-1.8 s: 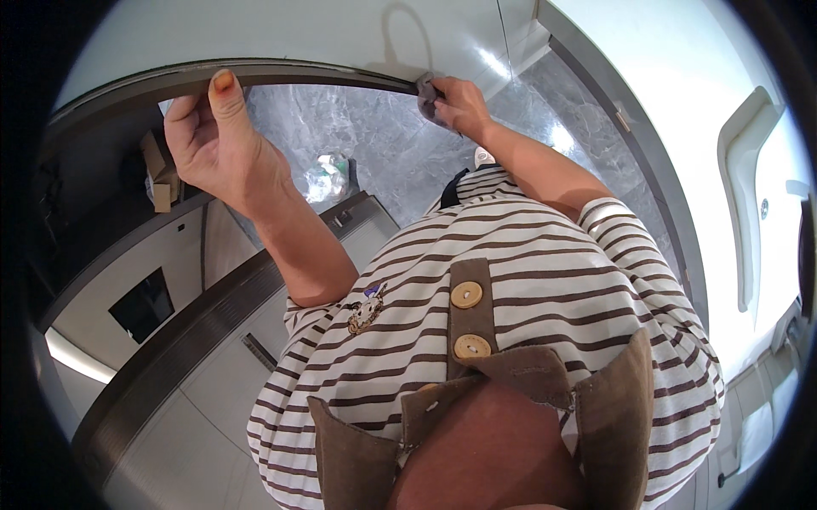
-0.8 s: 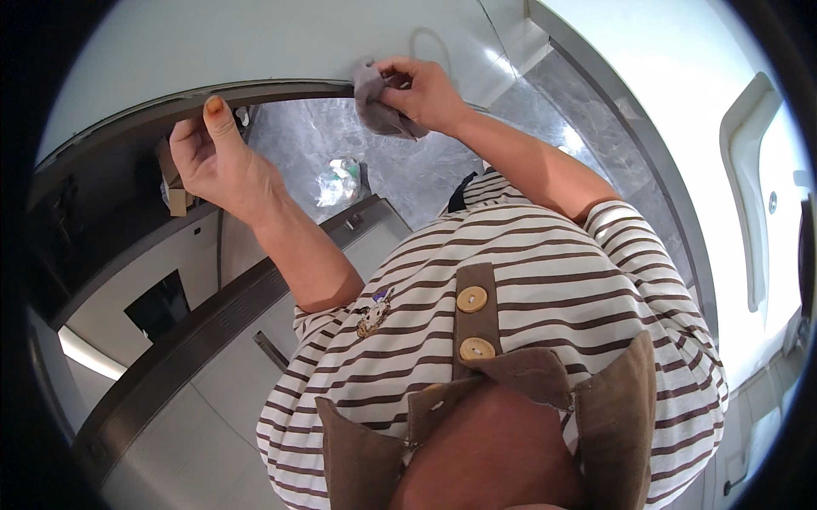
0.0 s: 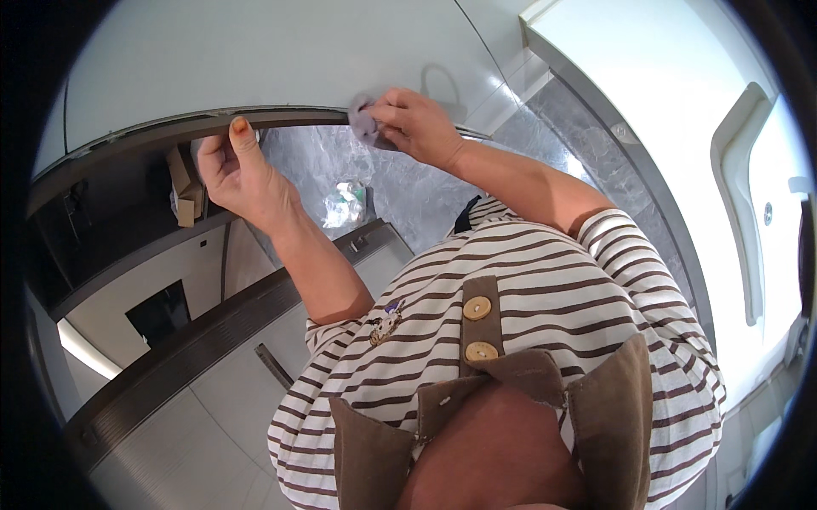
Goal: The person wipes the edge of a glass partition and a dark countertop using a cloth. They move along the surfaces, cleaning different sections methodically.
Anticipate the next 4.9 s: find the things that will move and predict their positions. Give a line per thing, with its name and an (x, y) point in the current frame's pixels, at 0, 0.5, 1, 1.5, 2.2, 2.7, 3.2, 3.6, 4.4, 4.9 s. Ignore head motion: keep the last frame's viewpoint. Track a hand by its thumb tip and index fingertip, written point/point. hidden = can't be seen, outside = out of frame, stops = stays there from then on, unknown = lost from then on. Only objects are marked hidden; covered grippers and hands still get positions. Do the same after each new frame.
gray-purple cleaning cloth: (365, 122) (424, 29) outside (277, 93) outside outside (258, 16) (195, 180) (288, 141) (408, 72)
left hand: (238, 118)/(231, 126) (228, 136)/(222, 138) (217, 173)/(213, 173) (223, 169)/(212, 167) (241, 216)/(229, 220) (246, 270)/(250, 269) (262, 256)/(257, 263) (261, 239)/(247, 239) (259, 201)/(246, 192) (250, 202)/(251, 204)
right hand: (386, 127)/(372, 117) (448, 15)/outside (374, 22)/outside (278, 136)/(224, 147) outside unknown

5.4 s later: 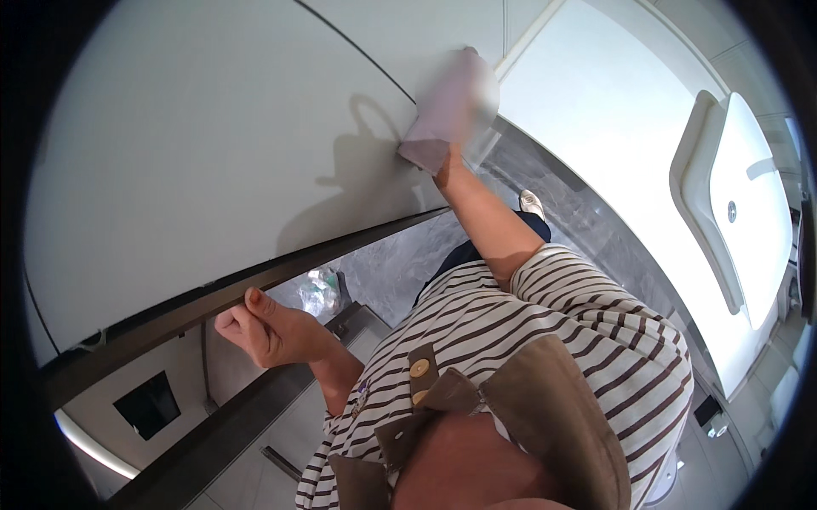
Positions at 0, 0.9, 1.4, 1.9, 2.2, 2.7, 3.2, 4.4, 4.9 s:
gray-purple cleaning cloth: (444, 111) (397, 133) (388, 96) (326, 124) (361, 74) (284, 154) (227, 185) (377, 131) (462, 63)
left hand: (251, 285)/(260, 296) (250, 281)/(258, 287) (244, 274)/(251, 283) (241, 300)/(249, 304) (249, 301)/(250, 305) (254, 293)/(249, 297) (281, 261)/(270, 253) (280, 253)/(280, 256) (277, 253)/(285, 264)
right hand: (417, 90)/(450, 63) (376, 135)/(422, 87) (375, 96)/(409, 40) (325, 139)/(311, 87) (340, 69)/outside (296, 167)/(235, 152) (231, 225)/(168, 220) (358, 145)/(347, 113) (482, 30)/(463, 16)

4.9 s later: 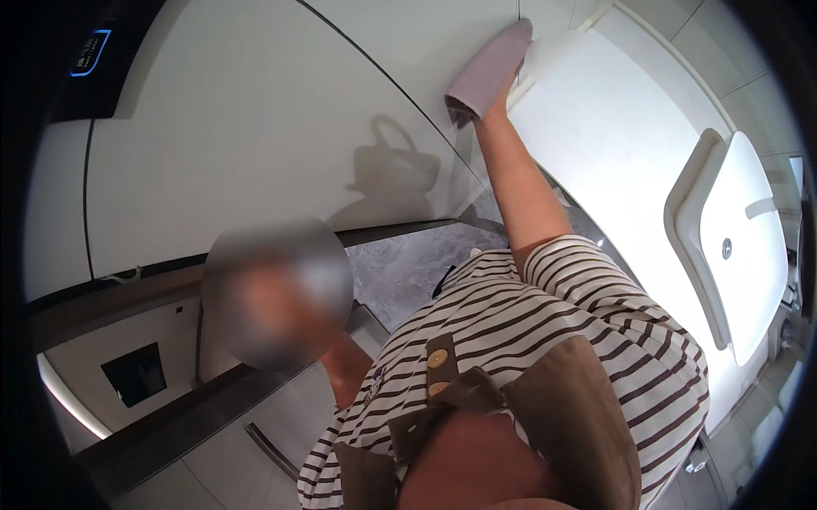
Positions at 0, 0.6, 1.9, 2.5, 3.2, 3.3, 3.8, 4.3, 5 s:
gray-purple cleaning cloth: (486, 74) (424, 51) (398, 167) (417, 154) (464, 117) (472, 121) (453, 130) (434, 134) (419, 141)
left hand: (270, 262)/(277, 273) (277, 257)/(277, 262) (276, 233)/(269, 237) (262, 235)/(256, 235) (259, 239)/(254, 238) (260, 238)/(255, 237) (263, 235)/(256, 235) (265, 223)/(261, 228) (278, 221)/(267, 223)
right hand: (513, 42)/(493, 25) (394, 20)/outside (395, 163)/(433, 124) (419, 142)/(454, 120) (485, 100)/(492, 93) (496, 101)/(501, 100) (475, 111)/(486, 106) (433, 127)/(467, 101) (419, 131)/(450, 105)

